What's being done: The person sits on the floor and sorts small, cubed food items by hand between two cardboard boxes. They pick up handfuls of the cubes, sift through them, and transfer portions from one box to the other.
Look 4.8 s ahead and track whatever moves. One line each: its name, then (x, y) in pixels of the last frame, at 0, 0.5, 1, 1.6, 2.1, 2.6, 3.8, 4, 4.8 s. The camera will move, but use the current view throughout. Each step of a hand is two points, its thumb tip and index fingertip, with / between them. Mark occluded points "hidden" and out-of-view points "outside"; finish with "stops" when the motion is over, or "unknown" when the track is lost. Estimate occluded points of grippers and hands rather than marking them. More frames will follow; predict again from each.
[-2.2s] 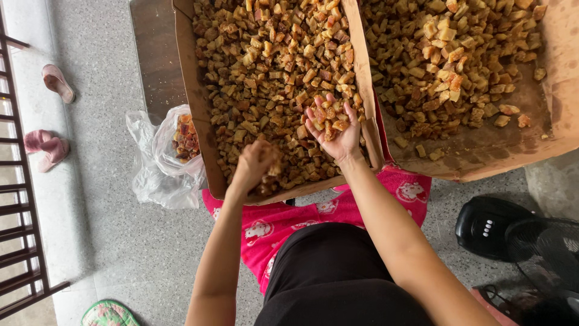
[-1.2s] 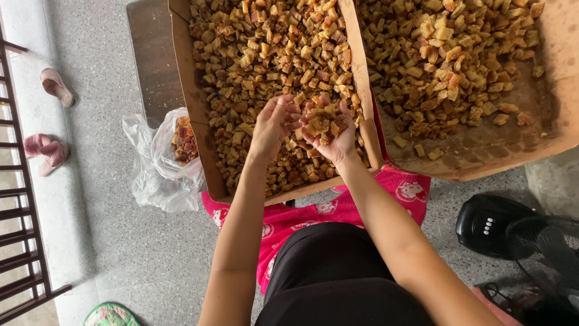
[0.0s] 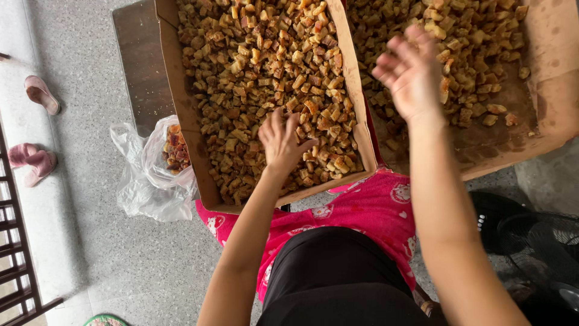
handful of golden food cubes: hidden hidden (262, 147) (302, 139) (307, 133) (307, 132) (306, 131) (305, 132) (292, 143)
left hand: (317, 145)/(293, 114) (331, 160)/(317, 129) (271, 146)/(268, 137) (294, 120)/(295, 110) (287, 139)/(290, 133) (293, 147)/(289, 135) (303, 139)/(301, 133) (296, 133)/(298, 133) (273, 125)/(277, 131)
right hand: (404, 46)/(411, 32) (341, 107)/(341, 97) (319, 110)/(312, 106) (317, 114)/(298, 117) (320, 116)/(303, 112) (324, 115)/(305, 107) (317, 117)/(303, 116) (315, 118)/(306, 114) (295, 132)/(287, 132)

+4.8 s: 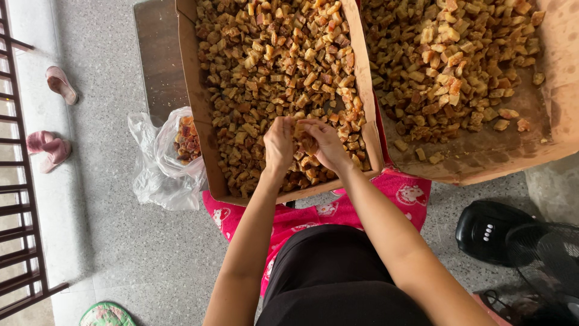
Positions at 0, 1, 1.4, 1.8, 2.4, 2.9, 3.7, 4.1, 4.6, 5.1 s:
handful of golden food cubes: (303, 136) (334, 122) (327, 121) (323, 130) (325, 122) (325, 123) (321, 132) (320, 125) (331, 118) (332, 118)
left hand: (285, 117)/(289, 124) (302, 150)/(292, 129) (258, 144)/(260, 138) (325, 106)/(333, 111) (303, 185)/(297, 149) (264, 147)/(268, 140) (316, 122)/(338, 88) (284, 105)/(292, 90) (323, 172)/(319, 142) (275, 140)/(285, 132)
right hand: (307, 125)/(299, 125) (353, 103)/(340, 98) (351, 100)/(332, 97) (343, 106)/(316, 108) (344, 102)/(326, 98) (344, 102)/(326, 97) (335, 109)/(316, 111) (336, 106)/(321, 105) (349, 102)/(336, 92) (351, 100)/(332, 92)

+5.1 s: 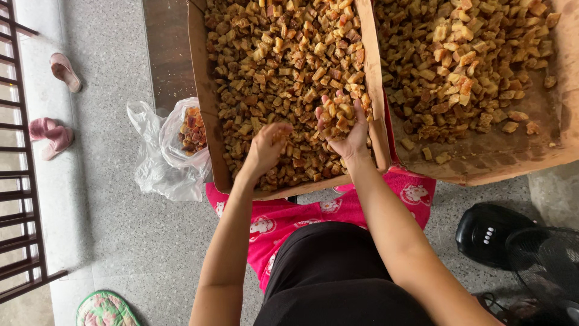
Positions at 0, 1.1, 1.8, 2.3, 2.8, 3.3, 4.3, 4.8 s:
handful of golden food cubes: (337, 116) (330, 123) (397, 84) hidden hidden hidden hidden hidden
left hand: (280, 137)/(290, 129) (312, 95)/(320, 89) (282, 143)/(264, 125) (276, 135)/(250, 114) (289, 152)/(272, 129) (260, 178)/(244, 144) (250, 149)/(232, 125) (268, 163)/(261, 134)
right hand: (357, 98)/(338, 90) (355, 102)/(331, 95) (432, 59)/(407, 62) (470, 2)/(493, 4) (351, 157)/(336, 131) (373, 165)/(348, 136) (324, 122)/(318, 107) (305, 153)/(301, 138)

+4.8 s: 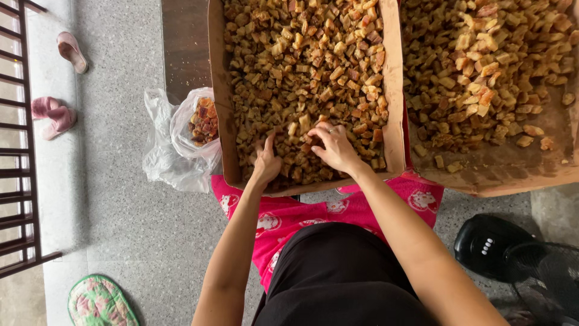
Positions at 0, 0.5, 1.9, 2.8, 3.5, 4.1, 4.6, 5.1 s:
handful of golden food cubes: hidden hidden (326, 128) (346, 126) (355, 122) (333, 129) (336, 126) (331, 131)
left hand: (277, 159)/(272, 129) (288, 143)/(295, 125) (312, 130)/(318, 120) (334, 130)/(331, 109) (321, 131)/(327, 131) (319, 111)/(324, 109) (336, 125)/(332, 123) (321, 122)/(326, 122)
right hand: (315, 151)/(313, 136) (351, 126)/(347, 124) (349, 124)/(342, 119) (354, 112)/(346, 116) (368, 103)/(354, 104) (347, 115)/(332, 114) (348, 114)/(339, 110) (341, 120)/(332, 119)

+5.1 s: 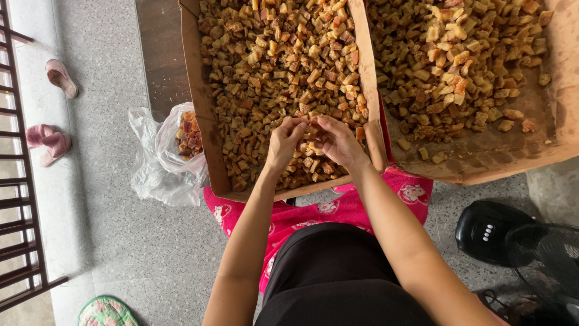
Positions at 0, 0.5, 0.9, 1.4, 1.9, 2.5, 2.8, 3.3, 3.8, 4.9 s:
handful of golden food cubes: (313, 132) (332, 128) (329, 132) (332, 126) (382, 106) (343, 130) (341, 131) (439, 97) hidden hidden
left hand: (303, 124)/(308, 124) (315, 127)/(317, 123) (327, 113)/(335, 97) (293, 104)/(294, 91) (320, 121)/(323, 112) (310, 118)/(324, 109) (307, 117)/(320, 105) (336, 156)/(348, 145) (304, 132)/(305, 124) (300, 126)/(311, 127)
right hand: (321, 121)/(313, 120) (342, 111)/(325, 101) (346, 107)/(323, 107) (349, 104)/(331, 101) (393, 86)/(380, 82) (350, 111)/(341, 109) (349, 110)/(337, 110) (455, 75)/(452, 67) (350, 107)/(346, 100) (327, 120)/(316, 116)

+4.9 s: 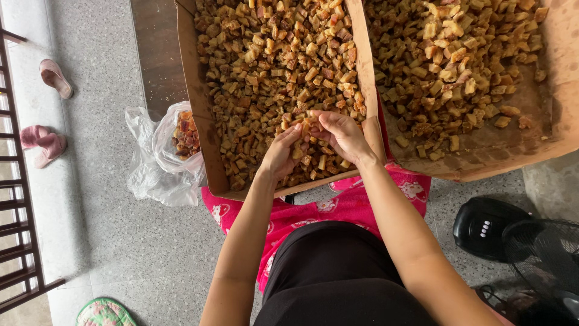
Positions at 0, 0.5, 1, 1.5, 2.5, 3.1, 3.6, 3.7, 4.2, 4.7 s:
handful of golden food cubes: (306, 132) (303, 134) (317, 127) (323, 133) (314, 123) (313, 131) (326, 126) (327, 126) (389, 99) hidden
left hand: (297, 125)/(308, 125) (297, 130)/(306, 133) (307, 115)/(318, 113) (320, 130)/(322, 116) (295, 118)/(301, 108) (307, 120)/(308, 109) (311, 124)/(317, 112) (298, 117)/(299, 103) (298, 144)/(291, 129) (310, 116)/(322, 112)
right hand: (324, 119)/(313, 114) (316, 132)/(309, 127) (333, 103)/(313, 110) (334, 108)/(312, 115) (325, 112)/(313, 118) (312, 124)/(309, 123) (340, 104)/(321, 106) (340, 103)/(323, 105) (394, 83)/(393, 81) (344, 97)/(323, 99)

